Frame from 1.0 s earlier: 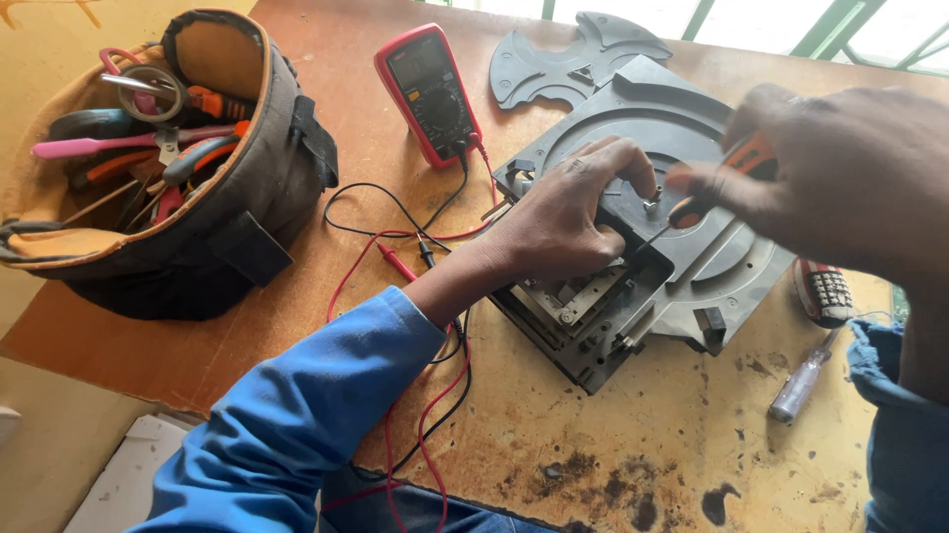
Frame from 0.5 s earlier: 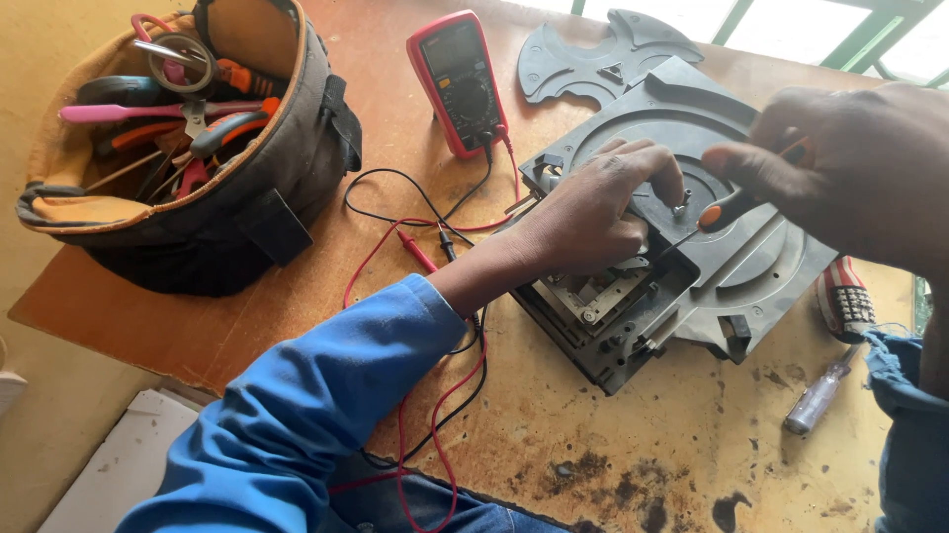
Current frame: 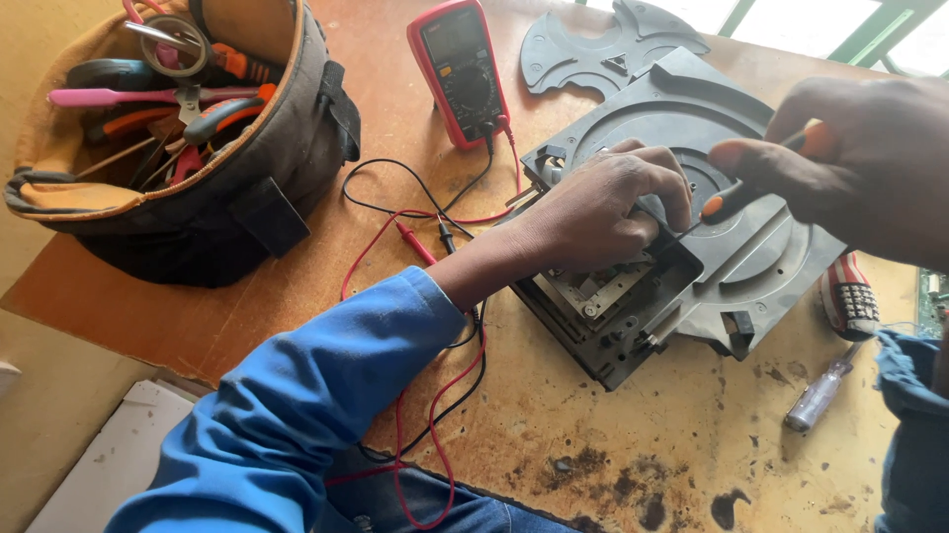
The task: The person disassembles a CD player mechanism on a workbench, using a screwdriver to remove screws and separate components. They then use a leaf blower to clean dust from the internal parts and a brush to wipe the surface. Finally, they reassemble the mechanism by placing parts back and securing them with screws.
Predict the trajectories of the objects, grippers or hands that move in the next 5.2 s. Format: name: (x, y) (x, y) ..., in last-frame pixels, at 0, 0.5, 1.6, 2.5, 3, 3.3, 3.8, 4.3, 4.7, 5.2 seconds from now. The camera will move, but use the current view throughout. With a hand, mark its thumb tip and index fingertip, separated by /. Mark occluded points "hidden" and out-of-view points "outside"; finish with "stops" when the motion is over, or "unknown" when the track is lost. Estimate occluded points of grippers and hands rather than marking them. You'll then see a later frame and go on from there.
orange and black screwdriver: (740, 191) (742, 189) (760, 178) (763, 182) (777, 184) (775, 188) (822, 157) (794, 180) (804, 176) (885, 132)
left hand: (632, 222)/(680, 237) (630, 226)/(675, 240) (652, 224)/(686, 234) (674, 266)/(679, 247) (672, 260)/(674, 258) (672, 266)/(669, 262) (669, 266)/(666, 255) (674, 268)/(664, 253) (673, 267)/(672, 252) (712, 213)/(707, 212)
right hand: (709, 172)/(764, 183) (733, 159)/(757, 184) (749, 190)/(759, 171) (751, 178)/(767, 179) (764, 197)/(781, 185) (757, 213)/(775, 182) (803, 154)/(836, 139) (786, 181)/(800, 172) (796, 174)/(815, 151) (882, 133)/(888, 154)

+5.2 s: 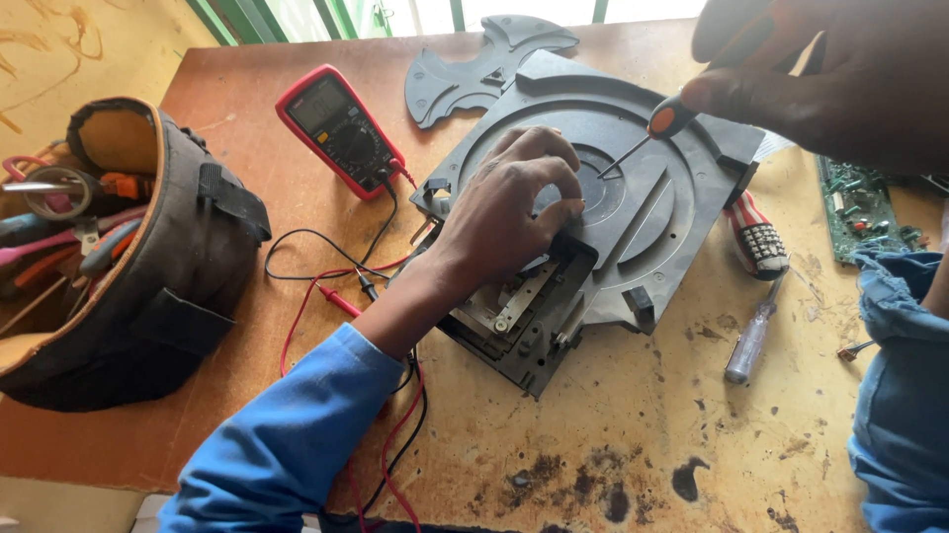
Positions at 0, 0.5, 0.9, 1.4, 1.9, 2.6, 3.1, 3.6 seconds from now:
orange and black screwdriver: (694, 92) (518, 171) (475, 194) (468, 210) (469, 206) (440, 209) (441, 204) (432, 205)
left hand: (579, 204)/(572, 204) (447, 239)/(448, 237) (429, 291)/(436, 279) (425, 290)/(429, 286) (422, 292)/(425, 291) (417, 289)/(420, 288) (428, 294)/(429, 290) (435, 302)/(435, 288)
right hand: (687, 95)/(709, 109) (511, 181)/(526, 151) (466, 198)/(480, 163) (460, 213)/(476, 177) (461, 210)/(479, 175) (447, 206)/(452, 198) (432, 206)/(460, 192) (430, 204)/(449, 201)

